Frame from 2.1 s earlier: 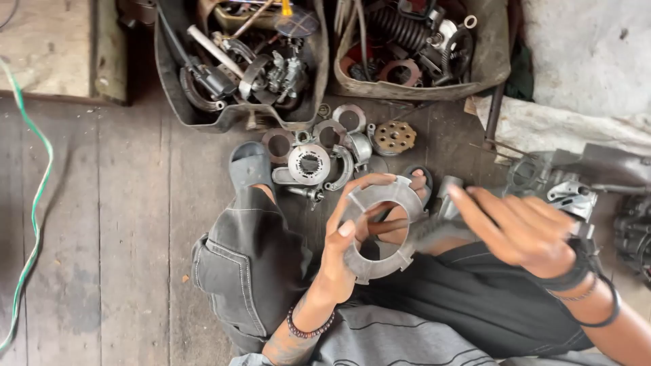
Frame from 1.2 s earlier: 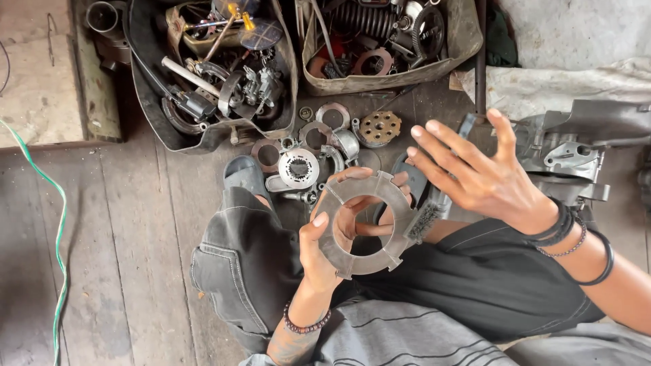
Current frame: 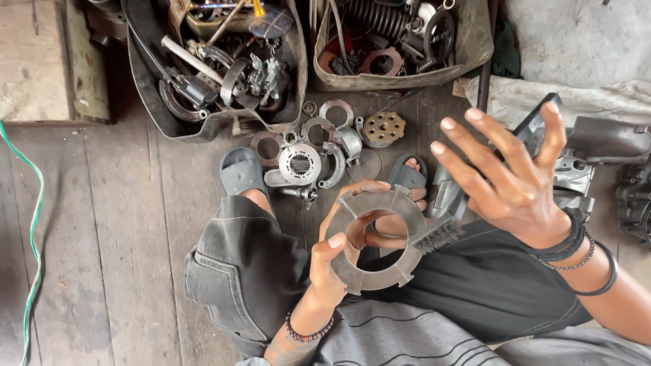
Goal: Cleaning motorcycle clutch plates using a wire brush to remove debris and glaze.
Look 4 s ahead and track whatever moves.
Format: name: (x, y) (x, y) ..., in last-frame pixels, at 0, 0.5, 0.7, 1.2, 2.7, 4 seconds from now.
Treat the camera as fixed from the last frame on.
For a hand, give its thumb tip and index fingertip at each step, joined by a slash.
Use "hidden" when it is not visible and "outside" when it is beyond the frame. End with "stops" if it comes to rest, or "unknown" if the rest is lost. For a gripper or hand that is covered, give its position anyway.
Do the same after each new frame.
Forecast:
grey metal clutch plate with tabs: (376, 239) (373, 233) (373, 230) (373, 226) (324, 214) (320, 222)
dark-handled wire brush: (478, 183) (457, 180) (462, 186) (458, 168) (391, 218) (398, 214)
left hand: (344, 241)/(384, 185) (342, 233)/(379, 178) (339, 227)/(377, 176) (336, 221)/(371, 169) (304, 222)/(317, 187) (300, 252)/(305, 197)
right hand: (468, 138)/(434, 140) (439, 153)/(414, 137) (451, 164)/(431, 139) (446, 164)/(430, 141) (415, 225)/(388, 215) (417, 218)/(416, 215)

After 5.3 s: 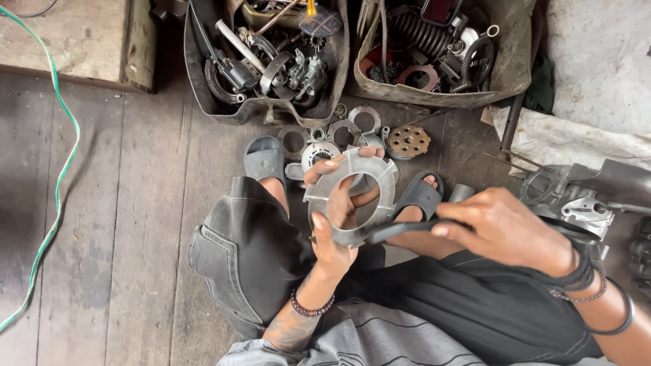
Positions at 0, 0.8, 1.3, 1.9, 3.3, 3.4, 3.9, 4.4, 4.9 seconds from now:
grey metal clutch plate with tabs: (352, 199) (372, 215) (374, 217) (374, 211) (361, 201) (360, 199) (336, 197) (324, 200) (334, 192)
dark-handled wire brush: (409, 228) (449, 205) (455, 204) (418, 193) (379, 235) (379, 241) (392, 249) (386, 232) (386, 235)
left hand: (314, 217)/(361, 166) (324, 232)/(381, 182) (326, 231)/(379, 184) (366, 282)/(391, 153) (327, 215)/(375, 151) (324, 216)/(370, 151) (310, 219)/(322, 158) (308, 226)/(300, 167) (300, 197)/(304, 142)
right hand: (437, 231)/(446, 223) (474, 215)/(478, 207) (475, 215)/(478, 202) (440, 213)/(422, 212) (413, 247)/(397, 236) (410, 248)/(407, 243) (432, 261)/(413, 238) (423, 237)/(404, 227) (428, 232)/(410, 237)

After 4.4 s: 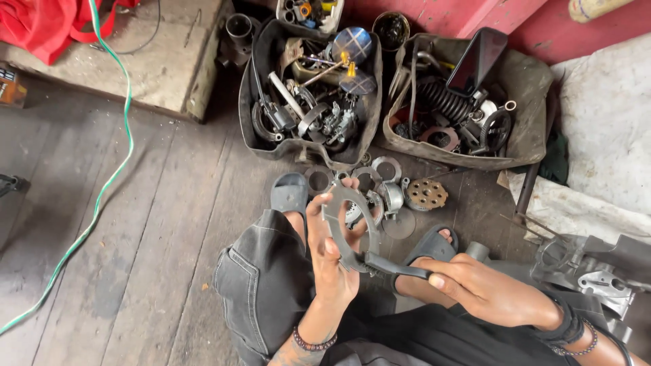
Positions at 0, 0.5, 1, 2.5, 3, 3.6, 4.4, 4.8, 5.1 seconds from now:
grey metal clutch plate with tabs: (351, 228) (359, 222) (386, 235) (402, 246) (400, 233) (389, 237) (387, 239) (388, 248) (390, 250)
dark-handled wire brush: (402, 269) (403, 271) (412, 218) (420, 206) (410, 212) (407, 213) (405, 215) (411, 227) (416, 221)
left hand: (336, 248)/(332, 197) (330, 223)/(336, 176) (369, 240)/(397, 177) (401, 275)/(407, 196) (403, 269)/(410, 187) (390, 273)/(399, 184) (384, 269)/(407, 191) (373, 280)/(410, 194) (382, 282)/(421, 210)
right hand: (438, 278)/(419, 267) (443, 272)/(426, 276) (430, 238)/(413, 232) (433, 216)/(437, 234) (425, 224)/(435, 245) (420, 227)/(428, 250) (417, 234)/(427, 249) (421, 239)/(409, 238) (426, 236)/(419, 237)

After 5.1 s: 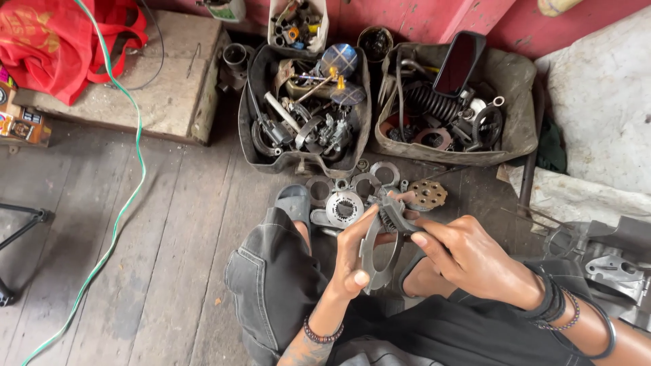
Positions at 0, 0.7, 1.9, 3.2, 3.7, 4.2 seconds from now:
grey metal clutch plate with tabs: (379, 250) (376, 249) (381, 243) (400, 256) stops
dark-handled wire brush: (407, 226) (403, 234) (417, 216) (433, 227) (435, 234) (438, 221)
left hand: (370, 277)/(409, 214) (366, 278)/(395, 196) (372, 268)/(390, 192) (387, 273)/(419, 211) (395, 282)/(420, 227) (395, 279)/(420, 221)
right hand: (416, 239)/(411, 241) (414, 249)/(415, 259) (419, 228)/(411, 222) (429, 237)/(448, 222) (424, 251)/(442, 237) (433, 230)/(450, 222)

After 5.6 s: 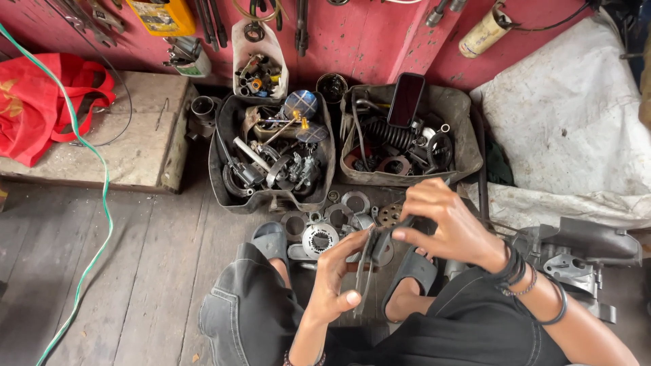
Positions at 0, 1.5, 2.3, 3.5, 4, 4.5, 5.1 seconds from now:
grey metal clutch plate with tabs: (364, 271) (339, 251) (348, 256) (353, 260) (361, 259) (360, 256) (357, 256)
dark-handled wire brush: (399, 226) (412, 212) (417, 217) (407, 217) (413, 225) (415, 217) (417, 223)
left hand: (360, 294)/(377, 233) (319, 272)/(309, 212) (329, 288)/(314, 220) (334, 286)/(320, 218) (348, 290)/(327, 220) (347, 289)/(324, 220) (348, 289)/(321, 219)
right hand: (393, 238)/(408, 228) (417, 222)/(391, 199) (419, 211)/(403, 200) (416, 223)/(395, 203) (421, 223)/(401, 204) (423, 220)/(398, 204) (410, 223)/(394, 209)

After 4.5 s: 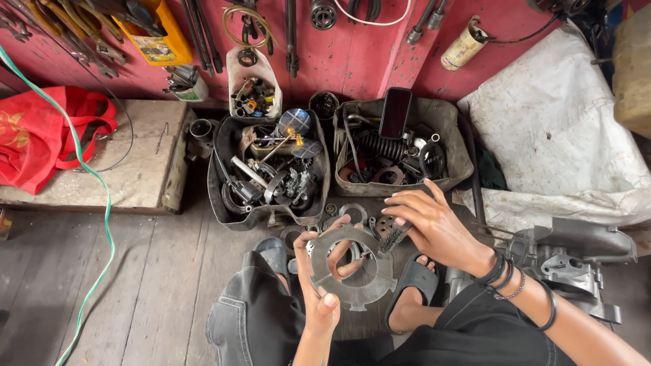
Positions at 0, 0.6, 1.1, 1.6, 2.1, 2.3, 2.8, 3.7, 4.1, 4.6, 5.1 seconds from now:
grey metal clutch plate with tabs: (351, 265) (349, 265) (346, 265) (346, 264) (345, 266) (340, 268) (331, 259) (344, 264) (343, 268) (349, 269) (339, 266)
dark-handled wire brush: (405, 226) (406, 231) (406, 232) (408, 223) (410, 222) (424, 212) (398, 221) (377, 272) (379, 270) (386, 260) (378, 292)
left hand: (340, 297)/(316, 232) (340, 297)/(313, 231) (336, 296)/(312, 232) (334, 297)/(309, 233) (331, 298)/(311, 232) (324, 299)/(307, 231) (299, 268)/(345, 232) (339, 301)/(342, 227) (339, 310)/(343, 228) (343, 306)/(352, 233) (332, 308)/(329, 224)
right hand: (413, 229)/(387, 214) (401, 232)/(384, 219) (414, 229)/(390, 215) (418, 230)/(390, 211) (421, 226)/(399, 208) (429, 217)/(409, 199) (415, 234)/(405, 220) (386, 273)/(381, 276) (391, 272)/(386, 276) (396, 275)/(391, 266) (400, 303)/(382, 285)

